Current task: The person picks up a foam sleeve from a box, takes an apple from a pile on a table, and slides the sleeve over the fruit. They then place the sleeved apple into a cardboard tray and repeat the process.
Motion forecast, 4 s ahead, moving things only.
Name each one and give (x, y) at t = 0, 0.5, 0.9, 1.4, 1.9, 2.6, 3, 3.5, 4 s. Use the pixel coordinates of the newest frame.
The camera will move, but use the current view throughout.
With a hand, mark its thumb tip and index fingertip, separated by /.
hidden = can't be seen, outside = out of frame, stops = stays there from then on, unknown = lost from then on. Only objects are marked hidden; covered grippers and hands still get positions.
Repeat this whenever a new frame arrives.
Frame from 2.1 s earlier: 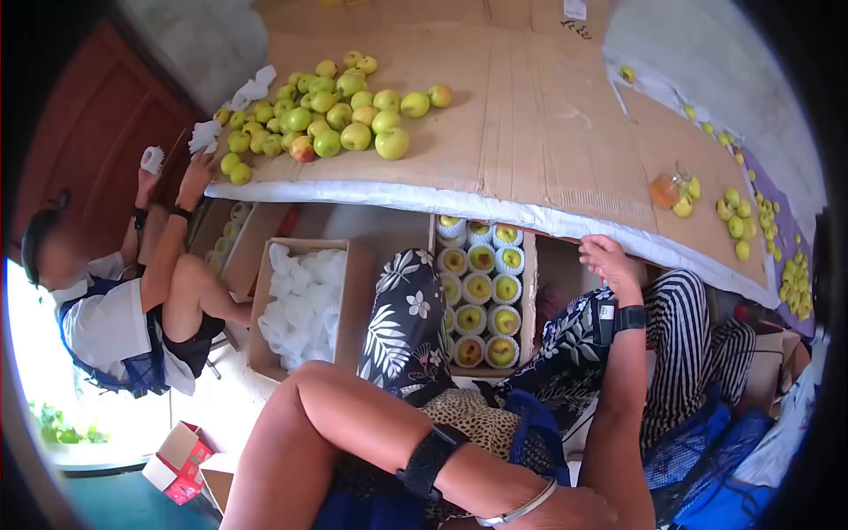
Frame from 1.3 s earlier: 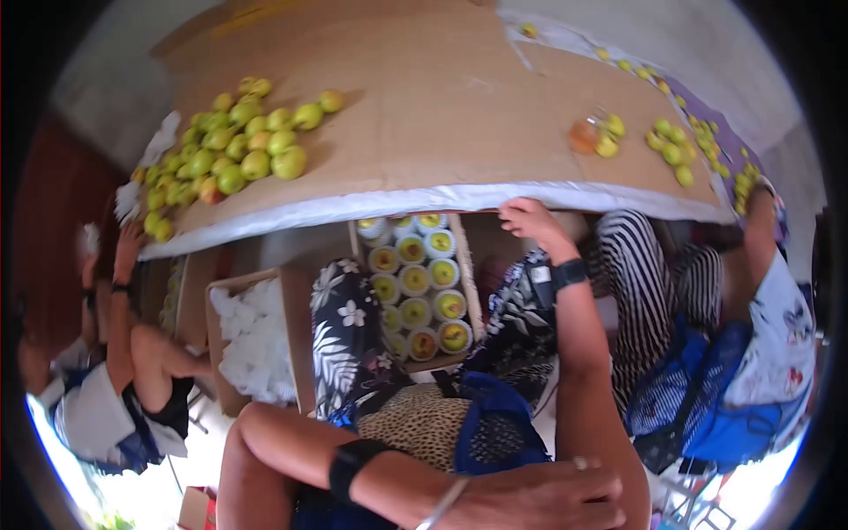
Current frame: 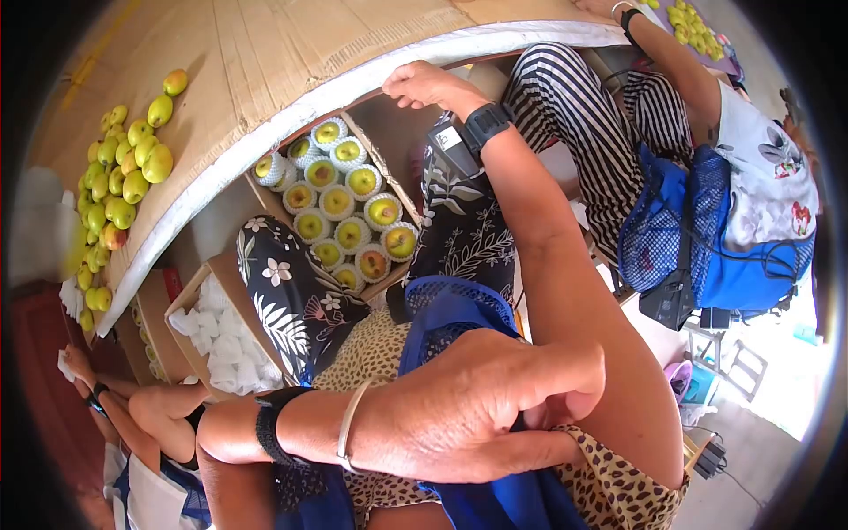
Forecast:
cardboard box of foam sleeves: (224, 334) (224, 334) (224, 334) (224, 334) (224, 334) (224, 334) (224, 334) (222, 351) (227, 348)
left hand: (562, 452)/(567, 420) (558, 456)/(603, 420) (511, 457)/(524, 440) (539, 439)/(554, 410) (357, 262)/(356, 249) (252, 329)/(246, 318) (274, 382)/(272, 384) (275, 384)/(280, 387) (286, 361)/(284, 364)
right hand: (382, 89)/(384, 91) (381, 92)/(382, 94) (385, 92)/(387, 97) (387, 104)/(385, 104) (377, 94)/(374, 95) (339, 137)/(343, 133) (303, 144)/(306, 137) (316, 128)/(321, 129) (313, 138)/(319, 133)

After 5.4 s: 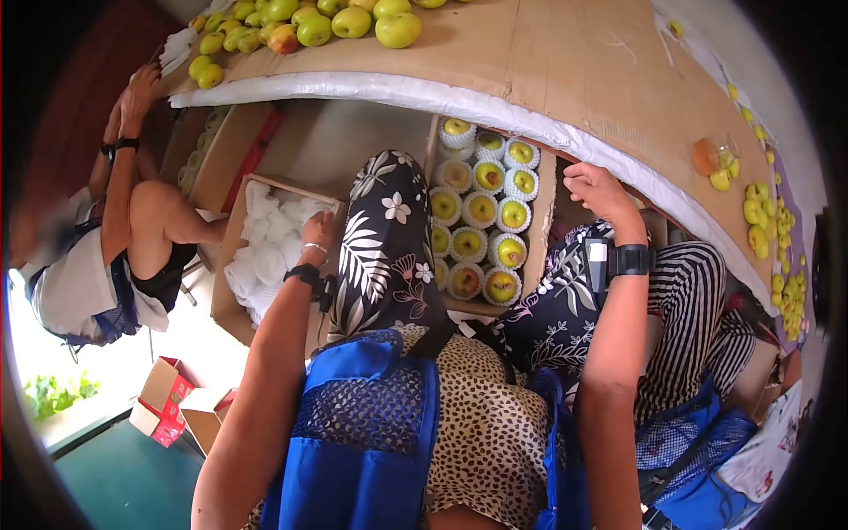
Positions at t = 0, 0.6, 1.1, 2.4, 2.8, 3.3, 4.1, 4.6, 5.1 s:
white foam net sleeve: hidden (354, 198) (455, 237) (443, 245) (453, 256) (426, 217) (421, 191) (447, 223) (380, 170)
left hand: (334, 213)/(328, 213) (338, 190)/(330, 167) (454, 213)/(462, 179) (419, 232)/(426, 212) (452, 260)/(461, 237) (415, 211)/(422, 198) (421, 207)/(425, 182) (443, 259)/(437, 169) (362, 193)/(358, 180)
right hand: (568, 182)/(568, 178) (563, 156)/(552, 147) (469, 234)/(462, 223) (460, 212)/(460, 203) (462, 217)/(463, 192) (442, 230)/(456, 209) (435, 228)/(435, 204) (449, 227)/(451, 213) (403, 162)/(409, 142)

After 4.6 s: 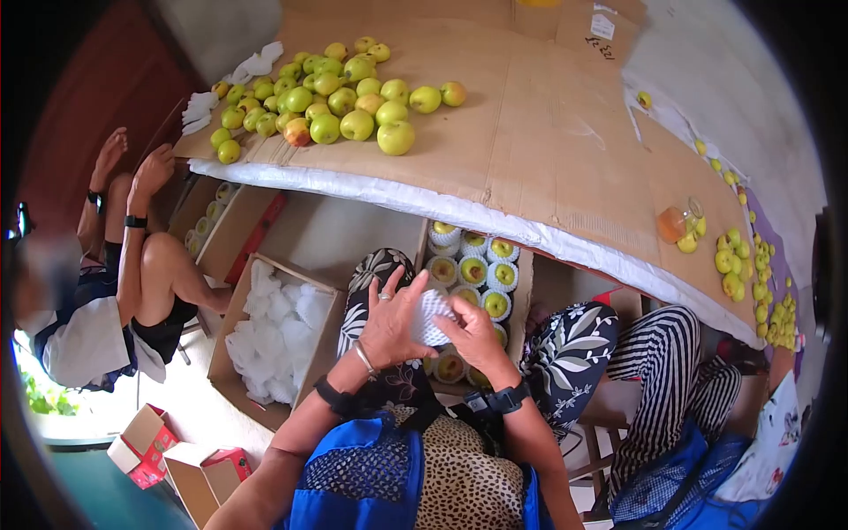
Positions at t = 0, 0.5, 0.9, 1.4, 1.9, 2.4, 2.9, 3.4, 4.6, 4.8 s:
yellow-green apple: (396, 136) (396, 136) (396, 136) (396, 137) (499, 220) (506, 308) (502, 300) (456, 324) (445, 325) (468, 302)
white foam net sleeve: (433, 318) (378, 271) (378, 302) (389, 301) (391, 286) (442, 312) (453, 297) (434, 298) (441, 306) (452, 290)
left hand: (429, 348)/(426, 274) (362, 289)/(359, 277) (370, 315)/(364, 308) (366, 315)/(362, 303) (389, 313)/(392, 303) (428, 332)/(428, 304) (418, 307)/(405, 278) (426, 311)/(424, 306) (432, 319)/(430, 312) (452, 334)/(446, 320)
right hand: (435, 321)/(436, 309) (399, 268)/(403, 250) (404, 141)/(438, 122) (382, 150)/(407, 126) (533, 221)/(487, 212) (539, 312)/(496, 287) (509, 318)/(504, 280) (454, 346)/(466, 304) (435, 349)/(456, 295) (451, 322)/(484, 279)

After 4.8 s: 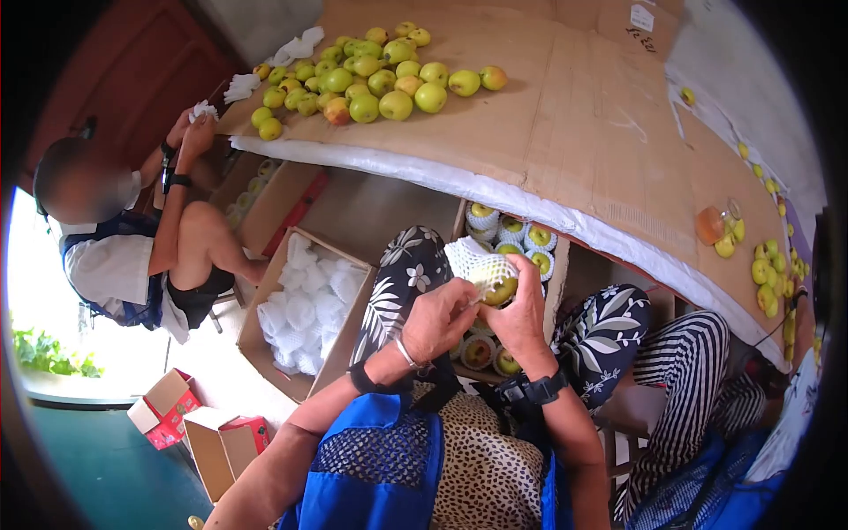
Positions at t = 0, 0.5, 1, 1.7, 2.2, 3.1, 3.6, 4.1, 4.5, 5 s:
yellow-green apple: (494, 281) (480, 274) (466, 274) (444, 263) (481, 271) (473, 265) (460, 284) (465, 292) (438, 283) (452, 297)
white foam net sleeve: (478, 266) (472, 263) (465, 266) (446, 255) (481, 261) (474, 265) (462, 286) (459, 290) (435, 287) (453, 299)
left hand: (475, 311)/(471, 296) (475, 286)/(460, 256) (462, 286)/(446, 247) (448, 288)/(427, 242) (462, 295)/(452, 262) (489, 323)/(490, 314) (427, 250)/(451, 244) (433, 263)/(458, 264) (412, 257)/(445, 258) (430, 265)/(451, 267)
right hand: (476, 299)/(511, 257) (475, 293)/(499, 244) (493, 278)/(497, 267) (468, 293)/(487, 260) (473, 293)/(497, 251) (495, 274)/(475, 263) (466, 301)/(468, 265) (466, 304)/(474, 283) (490, 290)/(496, 276) (463, 314)/(475, 283)

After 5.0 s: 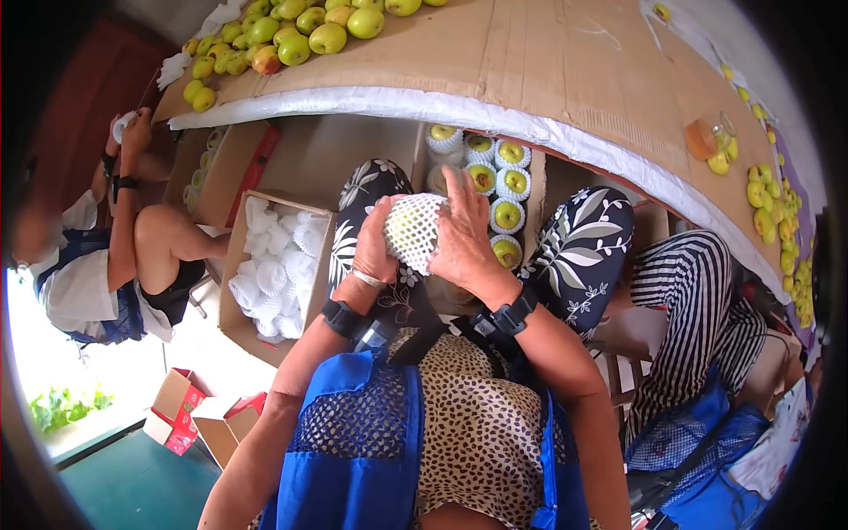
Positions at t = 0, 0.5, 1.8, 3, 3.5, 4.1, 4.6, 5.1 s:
yellow-green apple: (415, 231) (408, 230) (403, 231) (412, 228) (415, 238) (391, 212) (384, 207) (403, 216)
white foam net sleeve: (416, 232) (407, 230) (404, 231) (404, 224) (412, 240) (392, 221) (385, 214) (401, 220)
left hand: (384, 199)/(408, 197) (377, 195)/(408, 195) (377, 198)/(407, 198) (384, 206)/(403, 206) (387, 209)/(415, 192) (359, 193)/(394, 190) (348, 196)/(377, 179) (367, 204)/(399, 189)
right hand: (429, 248)/(438, 210) (417, 254)/(423, 210) (418, 239)/(418, 231) (407, 243)/(423, 199) (434, 208)/(425, 208) (416, 239)/(419, 218) (400, 255)/(404, 243) (389, 265)/(430, 179)

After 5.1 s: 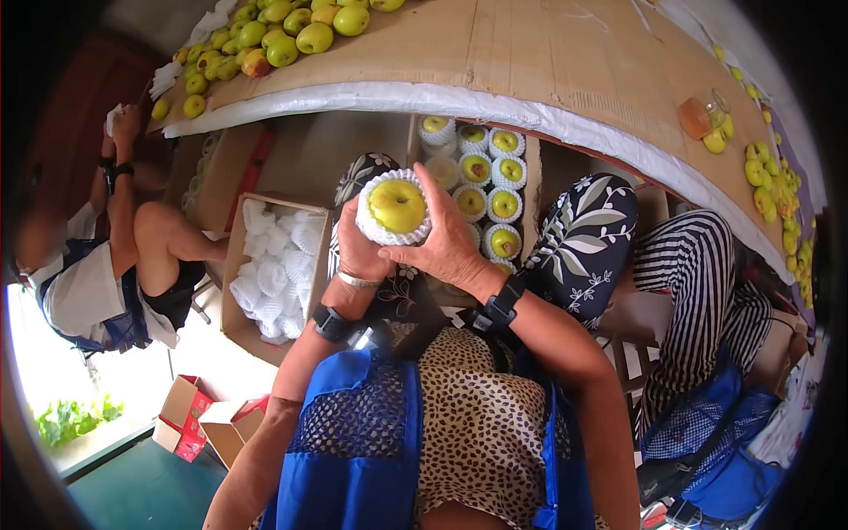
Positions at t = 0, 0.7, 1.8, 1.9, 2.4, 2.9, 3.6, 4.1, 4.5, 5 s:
yellow-green apple: (396, 207) (407, 207) (302, 266) (308, 258) (349, 198) (390, 131) (433, 128) (426, 127) (430, 128) (402, 142)
white foam net sleeve: (395, 211) (407, 208) (302, 267) (307, 259) (349, 198) (389, 132) (432, 131) (424, 130) (428, 132) (401, 145)
left hand: (360, 197)/(391, 180) (339, 183)/(389, 173) (353, 203)/(381, 195) (363, 204)/(387, 193) (398, 204)/(394, 196) (409, 183)/(400, 171) (358, 188)/(363, 175) (360, 190)/(367, 177) stops
right hand: (384, 256)/(422, 167) (401, 234)/(420, 170) (374, 228)/(387, 203) (380, 223)/(391, 202) (410, 212)/(413, 203) (467, 149)/(463, 157) (475, 124)/(482, 133) (463, 124)/(477, 132) (478, 127)/(488, 134) (470, 183)/(474, 179)

